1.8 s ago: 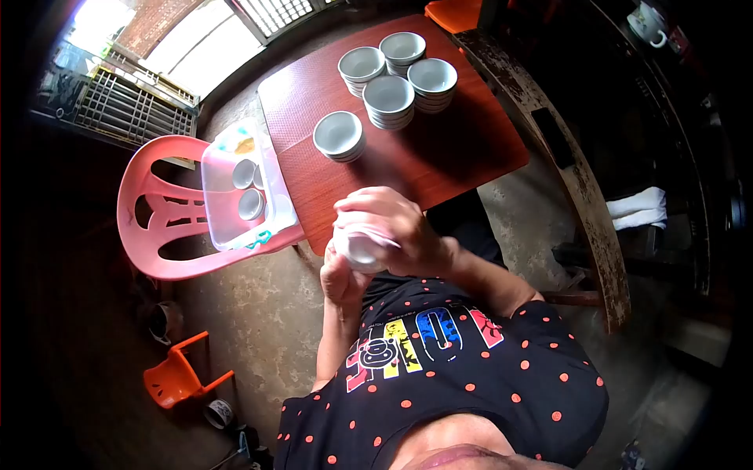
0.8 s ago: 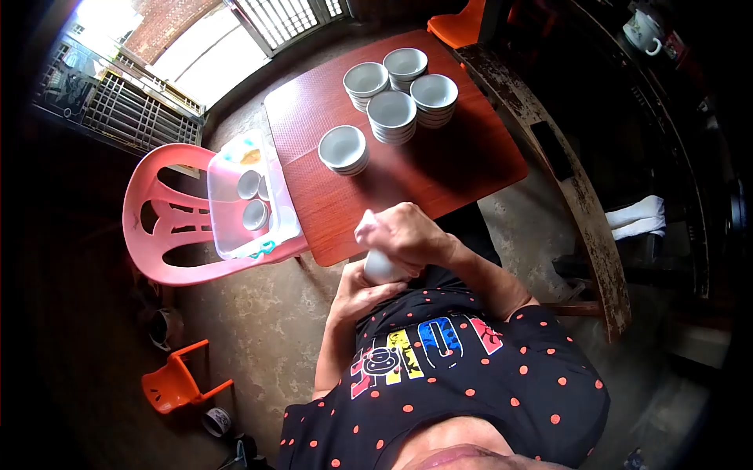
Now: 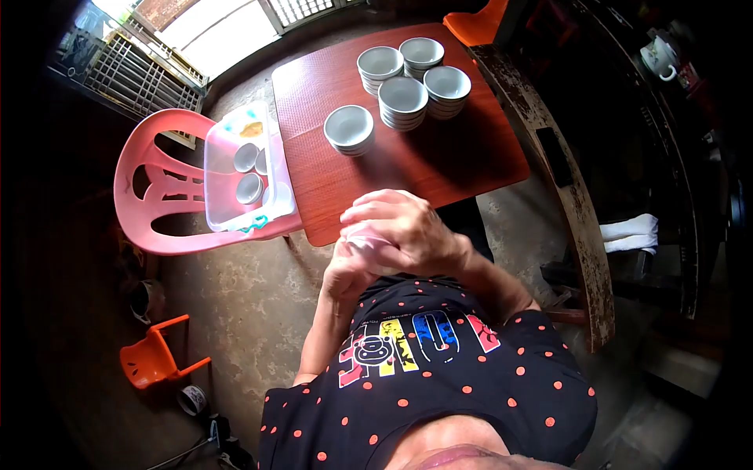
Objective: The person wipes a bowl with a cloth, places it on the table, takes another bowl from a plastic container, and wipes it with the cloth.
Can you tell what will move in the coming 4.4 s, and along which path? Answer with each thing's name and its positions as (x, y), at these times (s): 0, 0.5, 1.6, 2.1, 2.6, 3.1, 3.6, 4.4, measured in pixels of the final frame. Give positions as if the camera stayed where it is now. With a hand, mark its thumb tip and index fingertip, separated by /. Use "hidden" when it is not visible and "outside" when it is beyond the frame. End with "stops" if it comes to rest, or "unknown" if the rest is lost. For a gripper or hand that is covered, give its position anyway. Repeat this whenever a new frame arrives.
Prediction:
white ceramic bowl: (371, 250) (366, 239) (360, 223) (382, 220) (363, 210) (356, 226) (358, 234) (376, 213)
pink cloth: (367, 239) (360, 231) (385, 190) (401, 194) (405, 195) (384, 242) (367, 213) (414, 204)
left hand: (363, 259)/(370, 224) (397, 260)/(391, 240) (372, 248)/(373, 218) (397, 258)/(394, 239) (359, 233)/(372, 201) (322, 242)/(353, 207) (364, 258)/(366, 217) (363, 237)/(372, 202)
right hand: (366, 250)/(355, 233) (364, 237)/(356, 224) (383, 199)/(362, 193) (393, 174)/(379, 183) (384, 218)/(391, 184) (365, 253)/(357, 233) (370, 230)/(358, 213) (398, 202)/(386, 185)

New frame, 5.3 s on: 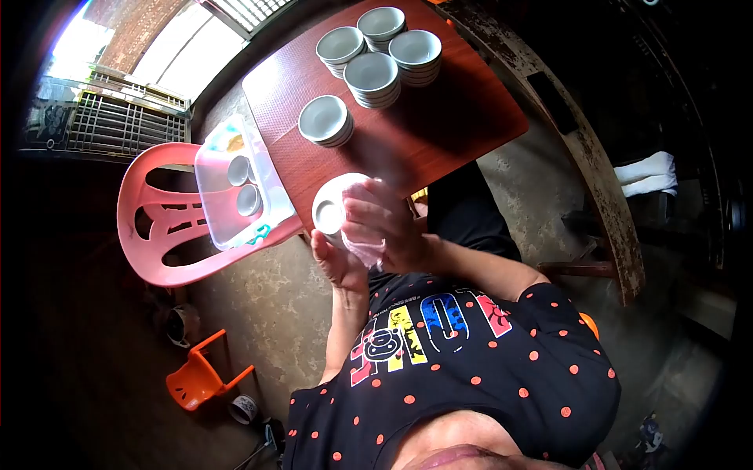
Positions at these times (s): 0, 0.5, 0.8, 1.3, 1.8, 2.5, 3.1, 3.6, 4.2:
white ceramic bowl: (342, 208) (348, 223) (354, 212) (360, 208) (370, 223) (349, 211) (369, 210) (362, 230) (366, 225)
pink cloth: (365, 239) (348, 213) (377, 177) (380, 172) (355, 181) (371, 180) (368, 171) (352, 211) (346, 197)
left hand: (306, 240)/(329, 201) (332, 243)/(342, 205) (373, 238)/(359, 206) (364, 240)/(365, 205) (378, 254)/(379, 221) (348, 238)/(352, 200) (390, 251)/(386, 223) (336, 245)/(358, 204) (386, 256)/(383, 232)
right hand: (362, 249)/(343, 229) (350, 231)/(339, 208) (376, 178)/(352, 180) (382, 178)/(362, 174) (359, 183)/(347, 189) (367, 189)/(351, 178) (368, 172)/(348, 183) (352, 224)/(334, 207) (354, 205)/(340, 207)

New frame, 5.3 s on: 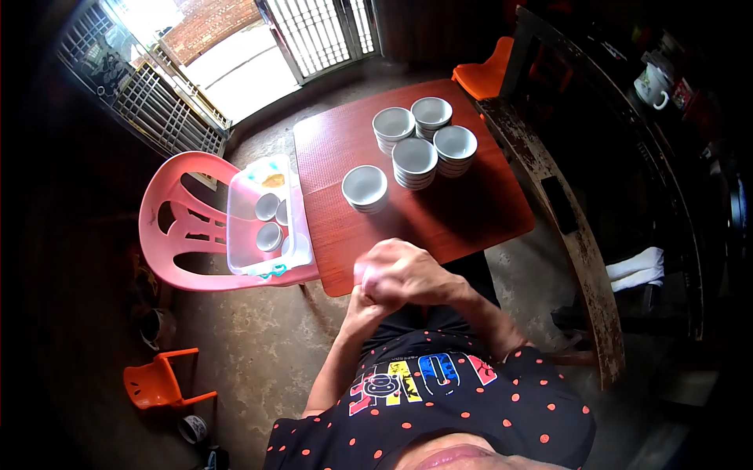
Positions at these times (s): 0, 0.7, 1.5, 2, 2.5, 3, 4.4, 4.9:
white ceramic bowl: (379, 286) (390, 285) (388, 278) (378, 287) (381, 354) (392, 370) (401, 331) (398, 333)
pink cloth: (371, 275) (378, 255) (409, 258) (376, 281) (372, 349) (375, 343) (425, 294) (426, 302)
left hand: (398, 297)/(395, 274) (402, 303)/(401, 289) (397, 308)/(400, 289) (345, 284)/(373, 269) (359, 360)/(386, 325) (372, 382)/(393, 347) (413, 355)/(413, 343) (411, 364)/(410, 333)
right hand: (381, 284)/(371, 277) (381, 266)/(372, 262) (408, 240)/(389, 245) (382, 294)/(373, 276) (380, 354)/(371, 339) (382, 354)/(367, 337) (432, 287)/(402, 277) (426, 300)/(403, 280)

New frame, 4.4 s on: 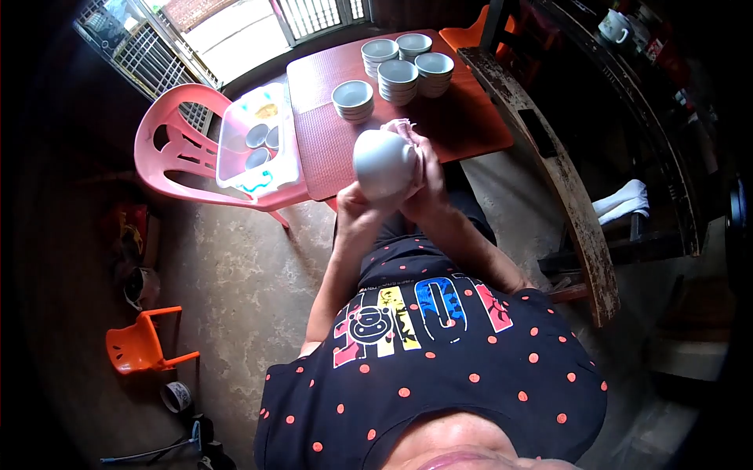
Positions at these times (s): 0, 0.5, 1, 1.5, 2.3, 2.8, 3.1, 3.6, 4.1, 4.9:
white ceramic bowl: (385, 163) (382, 166) (369, 173) (370, 171) (376, 172) (411, 175) (379, 181) (366, 175) (365, 180) (344, 174)
pink cloth: (407, 139) (409, 150) (395, 162) (385, 189) (382, 136) (419, 151) (382, 159) (375, 198) (363, 199) (360, 194)
left hand: (399, 194)/(398, 177) (397, 202)/(394, 172) (361, 182)/(371, 158) (337, 171)/(370, 155) (364, 177)/(377, 157) (409, 219)/(411, 203) (384, 193)/(379, 172) (334, 164)/(354, 146) (332, 161)/(355, 157) (333, 175)/(331, 153)
right hand: (413, 130)/(385, 122) (408, 142)/(387, 134) (391, 174)/(388, 149) (380, 209)/(366, 194) (381, 159)/(374, 135) (410, 129)/(389, 142) (374, 164)/(369, 149) (364, 200)/(358, 192) (371, 213)/(366, 195) (352, 216)/(344, 196)

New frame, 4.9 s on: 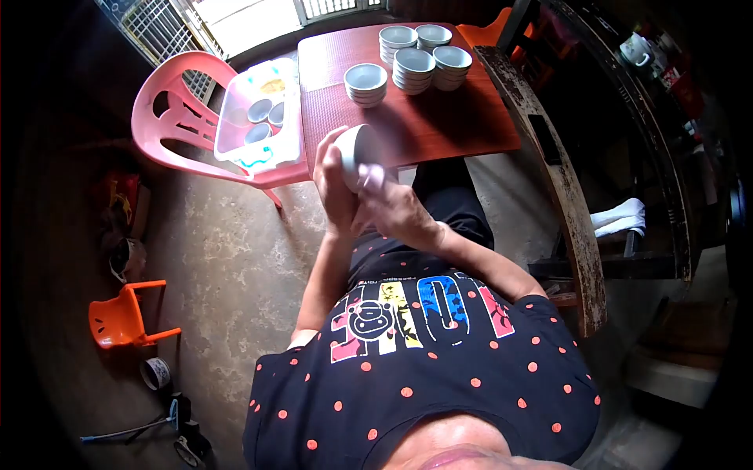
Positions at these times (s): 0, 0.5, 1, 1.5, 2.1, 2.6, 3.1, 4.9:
white ceramic bowl: (356, 157) (352, 158) (348, 157) (374, 168) (372, 170) (376, 173) (372, 165) (375, 153)
pink cloth: (372, 180) (395, 169) (396, 170) (390, 173) (392, 167) (379, 199) (382, 174) (381, 163)
left hand: (345, 156)/(344, 133) (324, 145)/(340, 130) (318, 145)/(332, 130) (350, 147)/(368, 138) (349, 148)/(368, 140) (354, 149)/(373, 145) (348, 149)/(367, 138) (375, 155)/(368, 129)
right hand: (361, 202)/(354, 180) (425, 143)/(397, 139) (417, 170)/(408, 156) (381, 207)/(374, 194) (383, 215)/(371, 193) (392, 218)/(378, 209) (379, 200)/(369, 194) (388, 160)/(374, 154)

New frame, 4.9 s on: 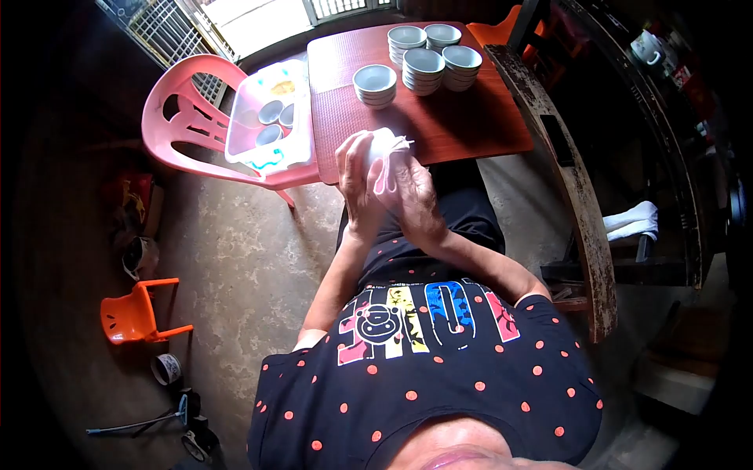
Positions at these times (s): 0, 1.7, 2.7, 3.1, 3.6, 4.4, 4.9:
white ceramic bowl: (380, 157) (369, 162) (370, 163) (370, 173) (381, 168) (372, 162) (381, 157)
pink cloth: (387, 167) (383, 188) (377, 181) (381, 197) (388, 195) (389, 171) (397, 164)
left hand: (379, 160)/(372, 133) (321, 140)/(373, 134) (345, 150)/(363, 138) (350, 149)/(371, 143) (368, 155)/(381, 143) (366, 155)/(374, 139) (360, 151)/(382, 137)
right hand: (394, 164)/(380, 158) (381, 201)/(375, 183) (373, 199)/(364, 192) (369, 215)/(363, 199) (381, 207)/(377, 193) (387, 185)/(379, 177) (394, 174)/(387, 169)

